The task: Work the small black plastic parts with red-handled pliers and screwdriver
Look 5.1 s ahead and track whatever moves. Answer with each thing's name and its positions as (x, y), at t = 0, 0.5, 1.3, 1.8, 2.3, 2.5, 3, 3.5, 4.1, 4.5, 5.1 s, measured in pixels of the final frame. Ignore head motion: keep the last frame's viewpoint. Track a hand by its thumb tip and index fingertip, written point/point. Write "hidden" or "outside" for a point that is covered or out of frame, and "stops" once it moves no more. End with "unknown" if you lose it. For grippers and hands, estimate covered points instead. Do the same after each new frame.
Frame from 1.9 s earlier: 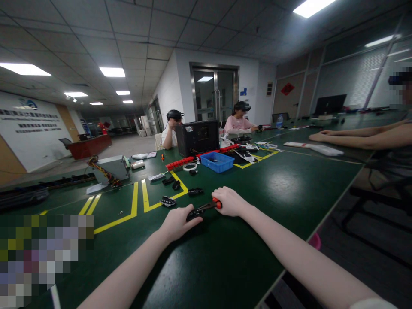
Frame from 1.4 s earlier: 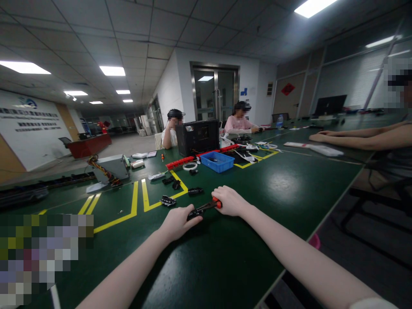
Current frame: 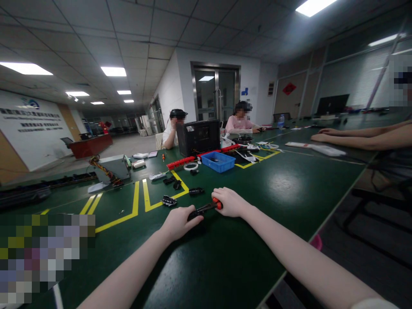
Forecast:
left hand: (202, 216)/(193, 220) (201, 215)/(192, 220) (202, 216)/(193, 220) (201, 218)/(194, 217) (201, 218)/(195, 215) (201, 216)/(194, 218) (200, 215)/(193, 220) (201, 217)/(194, 213) (199, 214)/(197, 212) (200, 215)/(201, 204) (200, 218)/(203, 211)

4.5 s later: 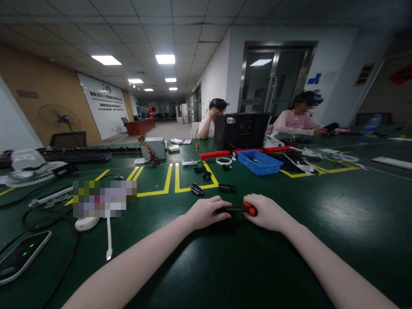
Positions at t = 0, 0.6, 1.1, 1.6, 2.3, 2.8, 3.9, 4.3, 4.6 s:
red-handled needle-nose pliers: (246, 209) (250, 205) (254, 207) (252, 203) (248, 200) (248, 204) (247, 205) stops
small black plastic part: (221, 210) (222, 214) (222, 216) (219, 212) (218, 206) (214, 202) (216, 204) stops
left hand: (229, 216)/(232, 205) (229, 220)/(233, 213) (229, 224)/(230, 216) (227, 218)/(225, 213) (223, 210)/(226, 206) (222, 204)/(224, 200) (224, 207)/(225, 201) (226, 212)/(223, 203) (226, 212)/(222, 205)
right hand: (245, 213)/(249, 212) (245, 213)/(252, 206) (256, 216)/(258, 201) (255, 211)/(259, 199) (265, 207)/(254, 194) (257, 209)/(253, 197) (256, 211)/(254, 201) (253, 214)/(252, 204) (253, 214)/(252, 204)

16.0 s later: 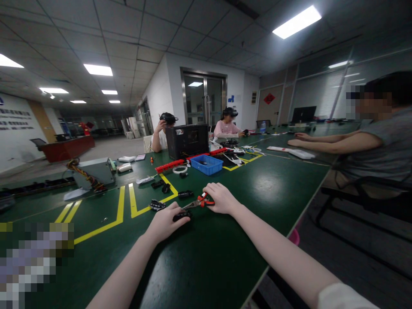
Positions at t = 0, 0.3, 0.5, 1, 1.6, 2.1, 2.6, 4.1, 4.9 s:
red-handled needle-nose pliers: (201, 202) (201, 202) (198, 206) (200, 214) (198, 217) (197, 219) (197, 218) (206, 195) (202, 201)
left hand: (188, 216)/(185, 217) (186, 211)/(185, 205) (183, 198)/(186, 202) (199, 210)/(193, 214) (194, 211)/(193, 215) (201, 218)/(200, 215) (202, 214)/(198, 215) (185, 220)/(185, 214) (181, 212)/(185, 207)
right hand: (207, 203)/(204, 195) (206, 202)/(204, 193) (203, 204)/(201, 196) (200, 211)/(192, 202) (197, 215)/(191, 204) (197, 217)/(188, 204) (198, 217)/(189, 203) (209, 200)/(206, 189) (207, 204)/(205, 194)

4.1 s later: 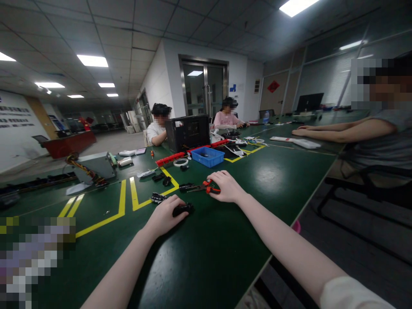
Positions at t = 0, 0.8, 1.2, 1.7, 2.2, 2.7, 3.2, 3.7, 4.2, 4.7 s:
small black plastic part: (182, 209) (176, 204) (178, 203) (179, 201) (179, 202) stops
left hand: (186, 212)/(186, 207) (182, 205)/(186, 199) (182, 204)/(187, 197) (182, 203)/(187, 196) (182, 204)/(187, 193) stops
right hand: (210, 192)/(208, 181) (209, 196)/(206, 187) (209, 196)/(208, 188) (210, 195)/(208, 187) (209, 196)/(206, 187) (209, 198)/(207, 189) stops

